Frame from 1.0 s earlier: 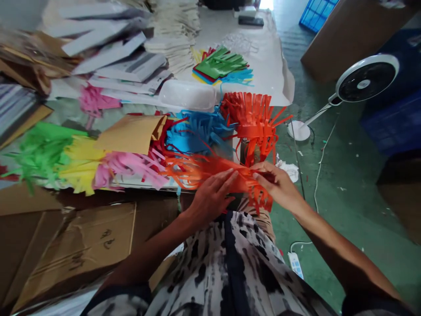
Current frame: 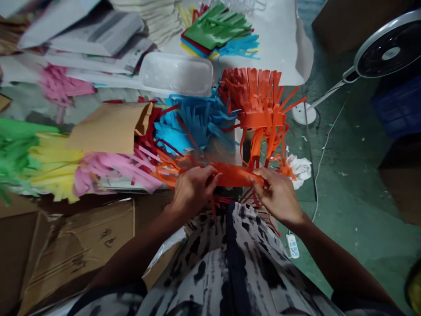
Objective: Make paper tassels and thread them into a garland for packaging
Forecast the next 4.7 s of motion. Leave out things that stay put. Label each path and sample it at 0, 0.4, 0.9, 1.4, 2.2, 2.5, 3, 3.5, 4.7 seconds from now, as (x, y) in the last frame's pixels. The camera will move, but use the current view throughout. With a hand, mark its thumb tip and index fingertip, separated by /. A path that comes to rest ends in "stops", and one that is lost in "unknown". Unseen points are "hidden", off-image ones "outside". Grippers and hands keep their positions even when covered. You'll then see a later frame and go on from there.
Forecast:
orange fringed tissue paper sheet: (230, 176) (231, 175) (232, 175) (224, 173) (229, 174) (215, 177) (235, 179) (228, 177) (230, 179)
left hand: (218, 176)/(215, 178) (220, 171)/(213, 174) (223, 167)/(211, 174) (208, 161)/(203, 155) (228, 202)/(236, 188) (175, 183)/(177, 178) (231, 190)/(235, 183) (214, 177)/(210, 179) (211, 187)/(220, 184)
right hand: (252, 178)/(250, 178) (248, 175)/(251, 181) (249, 175)/(252, 179) (249, 173)/(251, 178) (252, 194)/(242, 187) (250, 190)/(243, 188) (245, 190)/(243, 185) (248, 179)/(253, 182) (254, 188)/(246, 182)

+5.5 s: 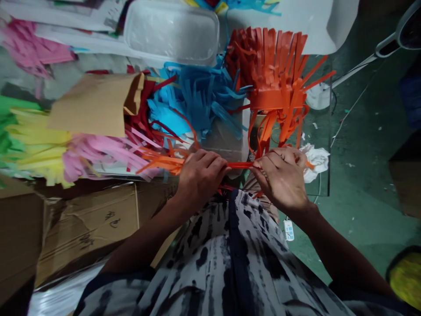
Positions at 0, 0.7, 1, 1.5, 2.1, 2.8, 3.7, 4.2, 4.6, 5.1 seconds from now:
orange fringed tissue paper sheet: (237, 165) (231, 164) (236, 164) (232, 165) (236, 166) (232, 168) (226, 182) (219, 199) (210, 214) (183, 204)
left hand: (228, 167)/(224, 167) (217, 163)/(212, 167) (224, 167)/(234, 164) (212, 172)/(220, 167) (230, 169)/(229, 168) (219, 166)/(214, 166) (214, 190)/(226, 184) (212, 204)/(218, 200) (210, 225)/(208, 215) (174, 180)/(172, 179)
right hand: (252, 165)/(256, 168) (251, 162)/(258, 167) (255, 165)/(246, 164) (253, 169)/(248, 169) (248, 162)/(249, 164) (249, 164)/(252, 165) (234, 187)/(230, 183) (233, 196)/(223, 202) (226, 203)/(210, 213) (181, 187)/(167, 159)

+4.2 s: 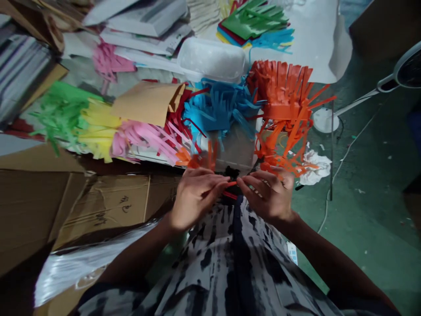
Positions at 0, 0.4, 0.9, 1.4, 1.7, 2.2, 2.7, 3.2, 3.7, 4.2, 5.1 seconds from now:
orange fringed tissue paper sheet: (232, 183) (227, 188) (213, 167) (193, 173) (206, 171) (197, 157) (193, 159) (189, 172) (196, 176) (210, 182) (220, 186)
left hand: (228, 184)/(232, 183) (229, 192)/(224, 191) (213, 146)/(207, 150) (195, 146)/(187, 150) (216, 155)/(211, 154) (203, 136)/(202, 132) (196, 133)/(199, 139) (195, 146)/(199, 151) (208, 160)/(208, 162) (225, 166)/(225, 169) (237, 173)/(235, 173)
right hand: (244, 184)/(235, 187) (241, 182)/(227, 186) (216, 153)/(208, 133) (232, 164)/(226, 156) (205, 142)/(206, 146) (219, 70)/(216, 71) (218, 77)/(219, 73) (224, 59)/(223, 58) (212, 152)/(211, 156) (228, 160)/(225, 162) (235, 169)/(233, 168)

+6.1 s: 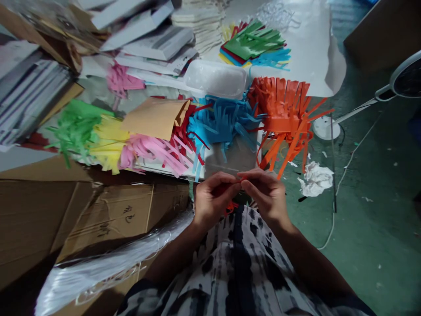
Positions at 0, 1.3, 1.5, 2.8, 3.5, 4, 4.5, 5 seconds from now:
orange fringed tissue paper sheet: (229, 197) (258, 204) (286, 179) (295, 127) hidden hidden hidden hidden
orange fringed tissue paper sheet: hidden hidden hidden (307, 89) (314, 96) outside (284, 132) (257, 132)
left hand: (243, 184)/(239, 184) (262, 190)/(257, 201) (266, 188)/(259, 198) (302, 93)/(292, 105) (323, 67)/(319, 57) unknown
right hand: (241, 182)/(239, 179) (277, 177)/(264, 182) (351, 142)/(332, 149) (318, 118)/(317, 104) (323, 122)/(321, 106) (302, 148)/(287, 140) (246, 160)/(282, 136) (249, 161)/(251, 154)

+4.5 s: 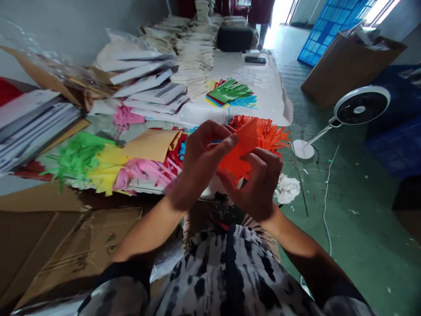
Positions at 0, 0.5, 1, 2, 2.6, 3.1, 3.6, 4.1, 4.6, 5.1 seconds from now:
orange fringed tissue paper sheet: (238, 151) (226, 152) (229, 161) (247, 177) (243, 170) (226, 191) (224, 191) (226, 189) (222, 189) (222, 188)
left hand: (238, 139)/(231, 143) (218, 141)/(210, 153) (232, 172)/(220, 136) (241, 175)/(251, 158) (205, 159)/(221, 139) (216, 212)/(224, 189) (217, 208)/(228, 199) (222, 205)/(232, 196) (213, 198)/(218, 194) (213, 186)/(205, 193)
right hand: (221, 172)/(238, 153) (225, 173)/(225, 168) (237, 169)/(235, 169) (247, 204)/(253, 153) (275, 172)/(262, 153) (240, 193)/(228, 180) (242, 176)/(224, 165) (231, 205)/(225, 185) (238, 196)/(238, 201) (234, 185)/(241, 191)

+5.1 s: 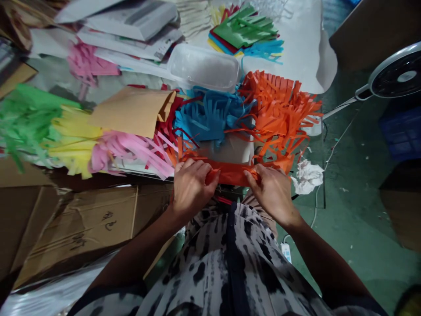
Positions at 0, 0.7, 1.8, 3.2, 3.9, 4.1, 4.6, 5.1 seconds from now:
orange fringed tissue paper sheet: (230, 174) (235, 173) (237, 173) (236, 172) (232, 170) (234, 170) (236, 170) (243, 169)
left hand: (219, 171)/(210, 178) (226, 185)/(241, 185) (229, 186)/(238, 181) (226, 182)/(231, 179) (219, 169)/(212, 174) (220, 168)/(219, 164) (213, 181)/(228, 179) (234, 181)/(239, 180)
right hand: (246, 171)/(252, 177) (249, 170)/(252, 168) (252, 182)/(247, 183) (249, 179)/(247, 177) (245, 164)/(252, 168) (246, 165)/(252, 164) (258, 180)/(246, 176) (259, 178)/(249, 173)

